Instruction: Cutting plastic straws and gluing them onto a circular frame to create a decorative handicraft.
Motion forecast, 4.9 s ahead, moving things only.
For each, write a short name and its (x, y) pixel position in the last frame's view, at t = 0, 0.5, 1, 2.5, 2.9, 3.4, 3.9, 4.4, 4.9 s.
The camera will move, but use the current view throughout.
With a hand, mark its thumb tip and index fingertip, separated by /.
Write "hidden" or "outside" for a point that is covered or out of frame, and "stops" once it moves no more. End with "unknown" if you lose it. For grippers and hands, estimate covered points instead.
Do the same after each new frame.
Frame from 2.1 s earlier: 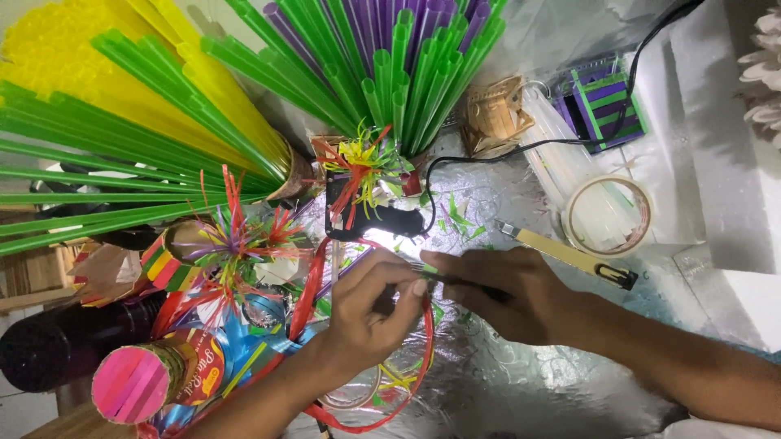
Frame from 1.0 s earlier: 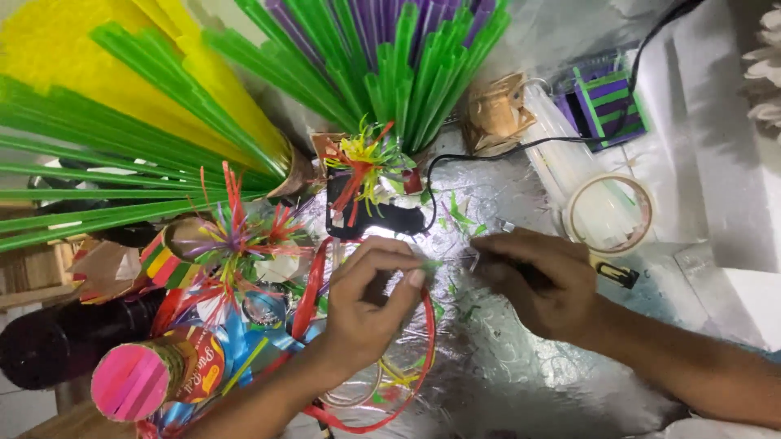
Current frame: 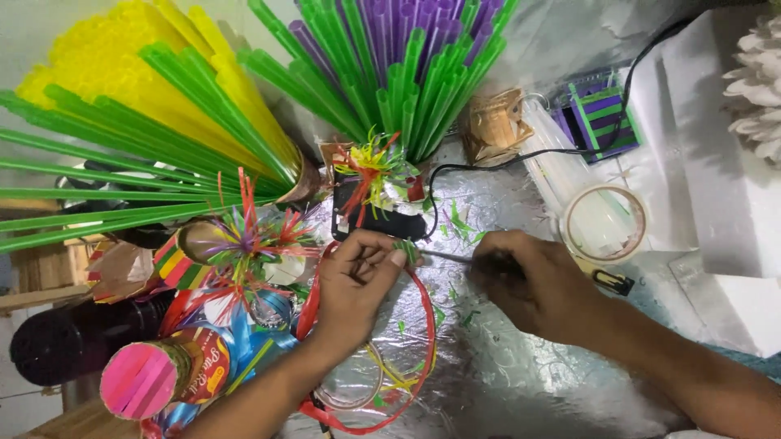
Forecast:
black-handled scissors: (476, 262) (505, 257) (502, 267) (476, 286) (475, 294) stops
small fringed green straw piece: (408, 249) (416, 222) (425, 239) (428, 235) (429, 239) (434, 245) stops
left hand: (395, 255)/(394, 251) (425, 236)/(413, 218) (416, 242)/(416, 229) (428, 247)/(417, 233) (430, 247)/(418, 240) (434, 252)/(421, 244) (434, 253)/(427, 233) stops
right hand: (481, 281)/(478, 251) (549, 287)/(520, 265) (519, 337)/(506, 258) (490, 354)/(476, 276) (487, 360)/(471, 285) (487, 364)/(470, 285) (489, 359)/(475, 282) stops

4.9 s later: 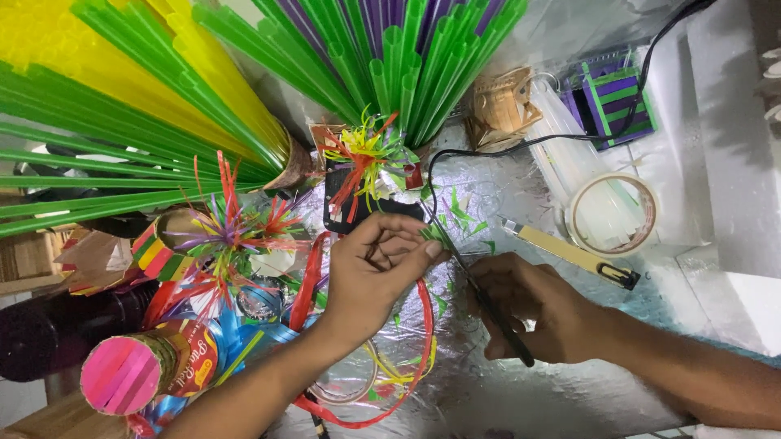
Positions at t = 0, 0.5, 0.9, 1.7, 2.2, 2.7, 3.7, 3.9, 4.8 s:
black-handled scissors: (477, 288) (467, 276) stops
right hand: (489, 357)/(472, 276) (480, 354)/(459, 268) (477, 358)/(461, 271) (480, 361)/(462, 268) (478, 358)/(462, 267) (475, 348)/(464, 267) (476, 348)/(466, 273) (476, 353)/(465, 272) (479, 356)/(466, 268)

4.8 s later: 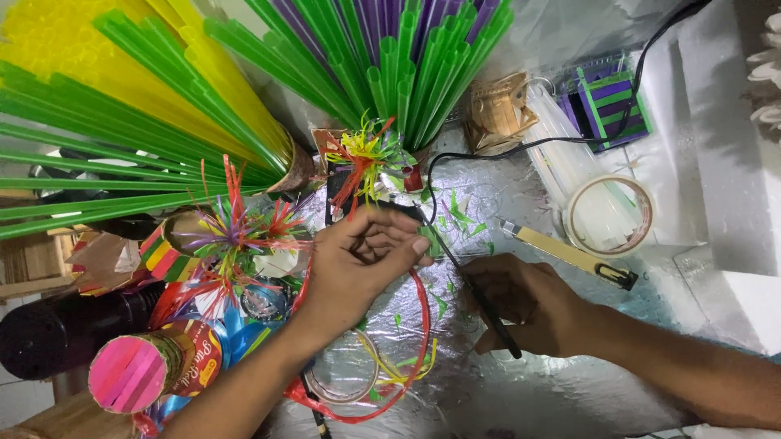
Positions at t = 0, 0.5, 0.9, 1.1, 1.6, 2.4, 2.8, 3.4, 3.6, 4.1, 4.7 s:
small fringed green straw piece: (430, 240) (428, 243) (430, 241) (432, 246) (429, 248) (427, 252) (426, 252) (425, 256) stops
left hand: (423, 250)/(415, 230) (419, 237)/(417, 221) (422, 239)/(421, 230) (424, 243)/(423, 234) (423, 247)/(418, 236) (419, 247)/(419, 236) (417, 249)/(417, 239) (418, 253)/(418, 242) (417, 253)/(417, 243) (415, 254)/(416, 244) (417, 257)/(413, 259)

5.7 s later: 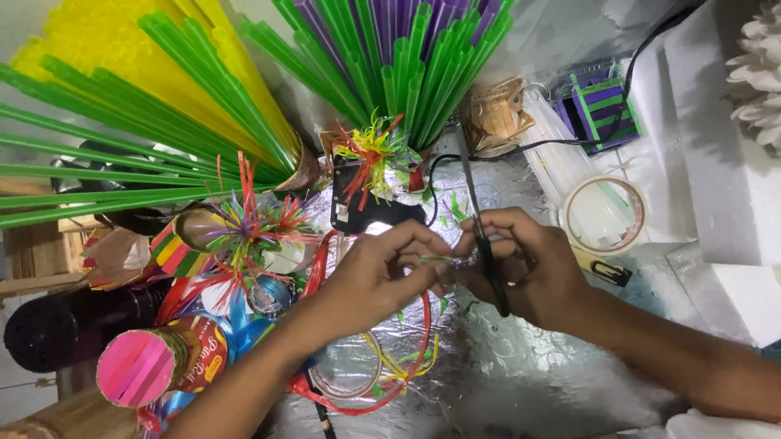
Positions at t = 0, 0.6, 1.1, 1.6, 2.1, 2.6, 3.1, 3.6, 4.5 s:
black-handled scissors: (480, 229) (486, 223) (493, 226) (464, 274) stops
small fringed green straw piece: (439, 259) (450, 258) (451, 250) (419, 224) (423, 225) (427, 224) (431, 226) stops
left hand: (435, 271)/(447, 251) (448, 271)/(443, 237) (448, 257)/(442, 239) (416, 235)/(407, 223) (422, 235)/(411, 227) (423, 237)/(416, 227) (424, 239)/(419, 226) (427, 236)/(420, 227) (433, 242)/(420, 228)
right hand: (455, 270)/(460, 225) (456, 273)/(460, 233) (455, 269)/(465, 227) (454, 343)/(450, 275) (448, 347)/(439, 278) (455, 346)/(441, 278) stops

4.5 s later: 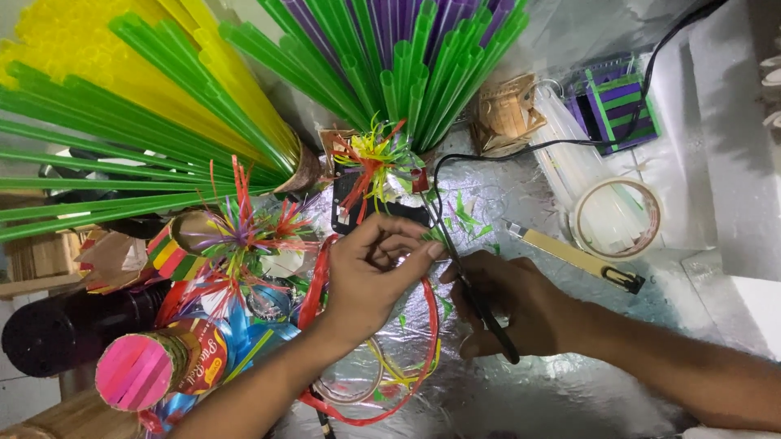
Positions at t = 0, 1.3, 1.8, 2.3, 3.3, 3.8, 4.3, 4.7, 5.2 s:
left hand: (437, 250)/(424, 235) (425, 243)/(422, 232) (425, 242)/(424, 233) (420, 239)/(421, 233) (424, 242)/(422, 240) stops

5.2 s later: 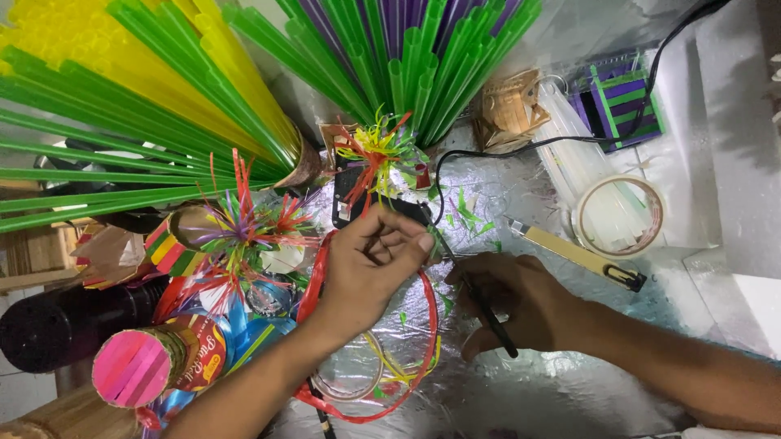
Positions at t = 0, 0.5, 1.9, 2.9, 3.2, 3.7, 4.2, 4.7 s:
black-handled scissors: (465, 277) (466, 277) (464, 279) (466, 281) (466, 281) (485, 268) (484, 281) (501, 273)
small fringed green straw piece: (436, 239) (439, 242) (435, 247) (437, 254) (437, 254) (432, 244) (424, 236) (417, 225)
left hand: (426, 242)/(422, 233) (429, 244)/(427, 233) (425, 253)/(424, 238) (432, 258)/(421, 249) (432, 256)/(421, 250) (422, 249)/(421, 230) (421, 247)/(423, 232) (411, 236)/(418, 221)
right hand: (462, 354)/(453, 278) (463, 359)/(456, 280) (462, 360)/(454, 278) (468, 364)/(450, 283) (467, 363)/(449, 284) (476, 325)/(466, 263) (525, 307)/(484, 267) (523, 319)/(466, 246)

